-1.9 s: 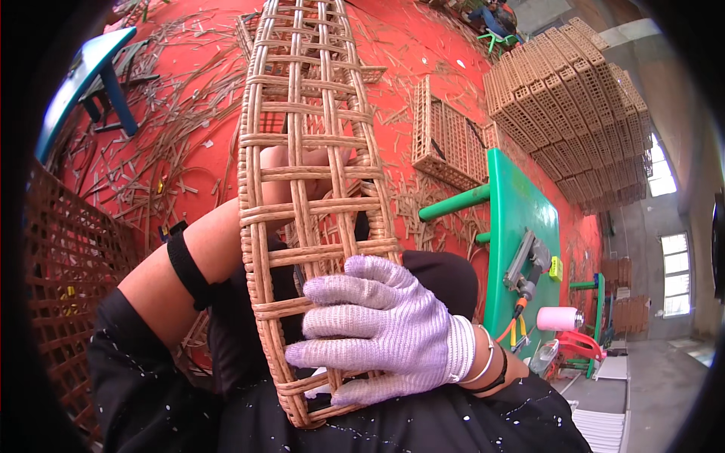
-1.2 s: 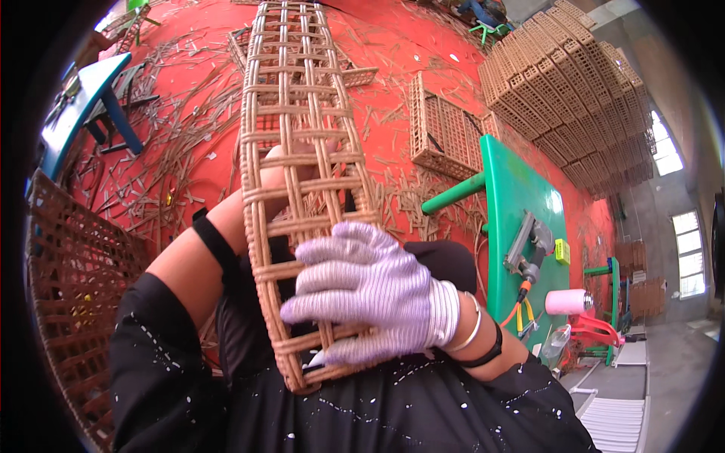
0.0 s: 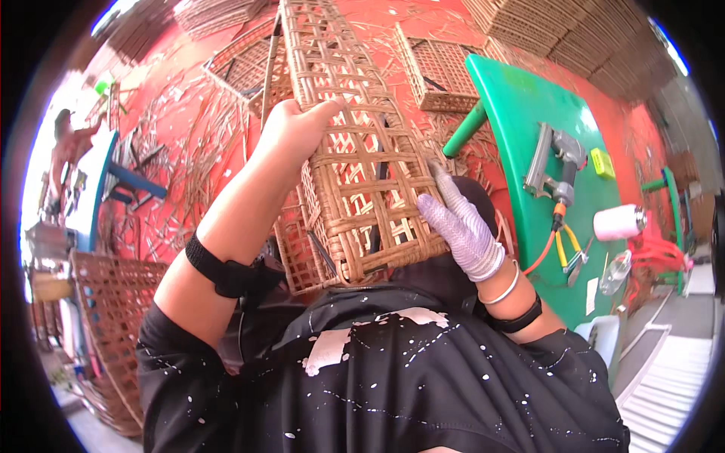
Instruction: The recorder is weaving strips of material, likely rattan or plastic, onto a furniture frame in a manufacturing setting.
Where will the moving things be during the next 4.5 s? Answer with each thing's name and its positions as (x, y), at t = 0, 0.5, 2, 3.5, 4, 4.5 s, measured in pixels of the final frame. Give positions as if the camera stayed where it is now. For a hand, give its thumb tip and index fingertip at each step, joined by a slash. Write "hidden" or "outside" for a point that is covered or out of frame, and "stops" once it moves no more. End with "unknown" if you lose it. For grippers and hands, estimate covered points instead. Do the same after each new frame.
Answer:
woven rattan basket frame: (351, 159) (314, 95) (219, 189) (331, 167) stops
long rattan strip: hidden hidden (194, 181) (194, 181) (309, 166) (262, 158)
left hand: (342, 98)/(329, 115) (364, 39)/(354, 56) (182, 277)/(172, 258) (328, 236)/(318, 219) (336, 213)/(331, 215) (254, 139)/(269, 148)
right hand: (420, 201)/(430, 158) (402, 143)/(404, 112) (316, 274)/(323, 265) (416, 211)/(415, 208) (418, 214)/(418, 211) (408, 212)/(408, 205)

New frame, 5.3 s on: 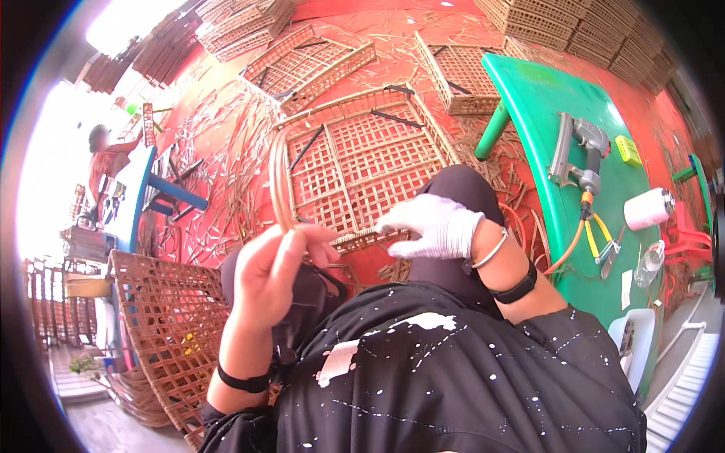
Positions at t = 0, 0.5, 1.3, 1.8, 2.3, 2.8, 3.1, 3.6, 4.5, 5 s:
long rattan strip: (280, 181) (287, 200) (335, 262) (259, 278) (357, 226) (336, 238) (353, 228) (329, 250) (269, 273) (280, 289)
left hand: (295, 228)/(325, 232) (307, 257)/(334, 260) (368, 330)/(380, 327) (336, 300)/(352, 295) (244, 255)/(234, 251) (216, 268)/(206, 268) (250, 239)/(237, 239) (261, 230)/(247, 229) (264, 231)/(254, 230) (250, 250)/(242, 243)
right hand: (395, 251)/(386, 229) (413, 263)/(409, 245) (408, 281)/(397, 252) (364, 295)/(372, 291) (362, 293)/(373, 284) (353, 294)/(367, 284) (354, 290)/(366, 281) (358, 308)/(366, 300) (327, 305)/(331, 303) (329, 294)/(335, 291)

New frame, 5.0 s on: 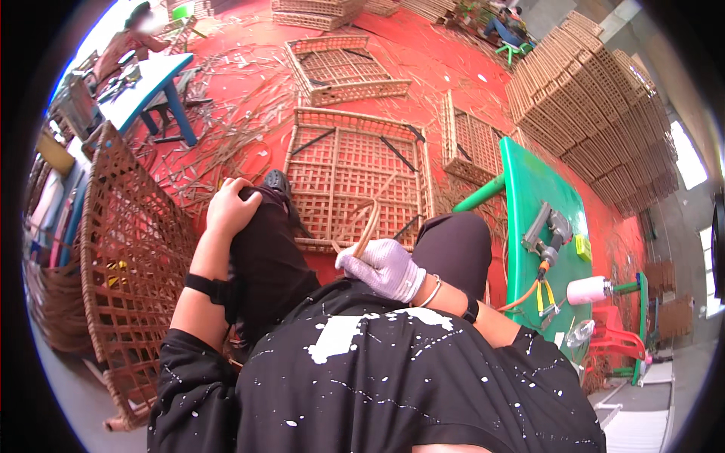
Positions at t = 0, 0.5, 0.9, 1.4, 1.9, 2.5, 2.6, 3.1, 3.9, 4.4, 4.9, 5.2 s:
long rattan strip: (372, 217) (342, 207) (268, 195) (201, 198) (227, 170) (226, 177) (222, 180) (316, 147) (340, 202) (359, 214) (365, 212) (355, 209)
left hand: (257, 194)/(249, 186) (313, 256)/(317, 226) (264, 211)/(266, 218) (229, 195)/(236, 211) (257, 178)/(257, 194) (255, 180)/(254, 188) (252, 181)/(254, 190) (336, 100)/(332, 113) (309, 237)/(308, 239) (335, 259)/(332, 264) (334, 258)/(335, 267) (328, 251)/(330, 258)
right hand: (346, 259)/(344, 261) (323, 248)/(320, 248) (421, 200)/(421, 195) (476, 220)/(458, 229) (498, 222)/(479, 228) (487, 202)/(468, 205) (472, 201)/(457, 204) (450, 178)/(445, 178) (346, 171)/(345, 175) (338, 282)/(342, 271) stops

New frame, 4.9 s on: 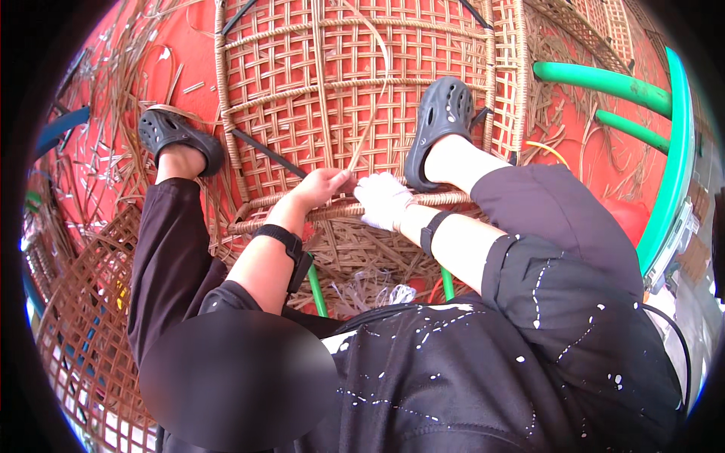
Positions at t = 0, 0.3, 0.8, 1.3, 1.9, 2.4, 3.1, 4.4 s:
long rattan strip: (385, 74) (366, 69) (367, 79) (323, 85) (362, 66) (322, 50) (332, 47) (338, 67)
left hand: (347, 174)/(351, 180) (333, 156)/(340, 165) (338, 164)/(344, 178) (337, 141)/(342, 153) outside (334, 160)/(327, 165) (335, 164)/(332, 172) (326, 159)/(326, 164)
right hand: (364, 215)/(364, 198) (365, 213)/(366, 199) (368, 207)/(371, 200) (338, 190)/(350, 180) (329, 145)/(338, 151) (305, 105)/(316, 110) (311, 99)/(318, 108) (326, 125)/(345, 125)

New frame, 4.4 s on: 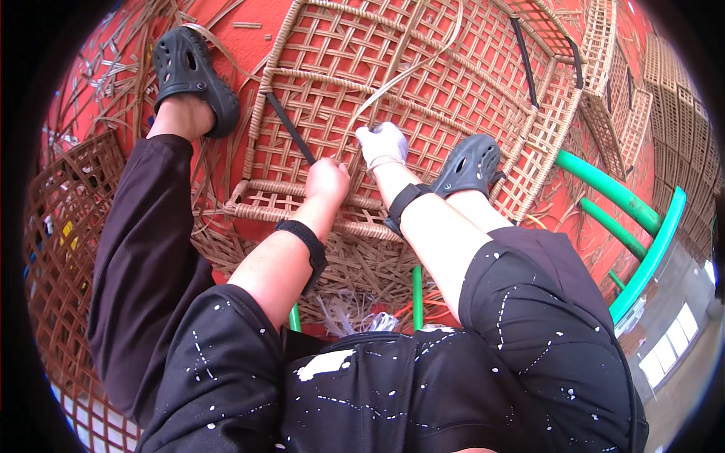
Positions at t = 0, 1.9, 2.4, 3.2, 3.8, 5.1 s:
long rattan strip: (397, 79) (398, 74) (397, 62) (386, 81) stops
left hand: (343, 164)/(339, 168) (349, 159)/(346, 156) (356, 164)/(360, 162) (354, 168)/(357, 168) (348, 194)/(358, 188) (329, 178)/(319, 191)
right hand: (359, 131)/(374, 137) (355, 146)/(346, 140) (360, 152)/(364, 149) (368, 204)/(376, 206) (356, 211)/(368, 212) (348, 174)/(349, 172)

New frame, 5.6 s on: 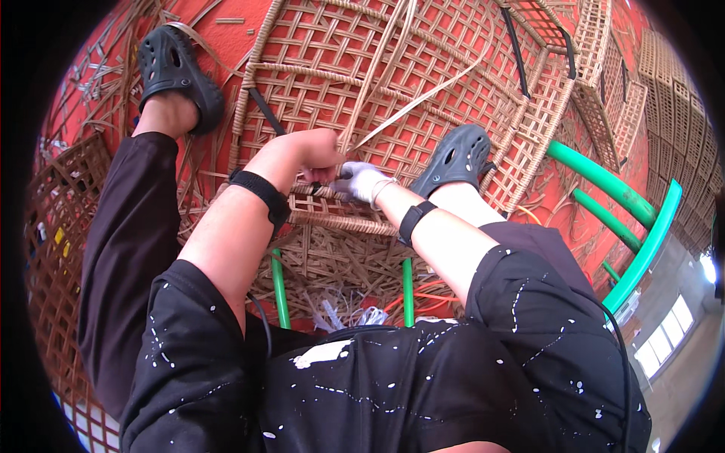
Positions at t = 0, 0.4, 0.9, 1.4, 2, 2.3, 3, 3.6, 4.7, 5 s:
long rattan strip: (379, 68) (339, 81) (369, 86) (346, 90) (357, 87) (362, 84) (358, 82) (354, 86) (359, 85) (365, 87)
left hand: (339, 162)/(325, 175) (340, 184)/(338, 181) (338, 176)/(336, 181) (339, 174)/(334, 178) (344, 169)/(351, 159) (345, 166)/(347, 166) (341, 166)/(340, 164) (337, 163)/(339, 161) (339, 163)/(343, 160) (342, 161)/(346, 157)
right hand: (331, 182)/(335, 177) (353, 178)/(359, 184) (349, 177)/(354, 187) (344, 177)/(350, 183) (345, 182)/(352, 191) (345, 185)/(352, 194) (346, 182)/(350, 194) (344, 173)/(344, 184) stops

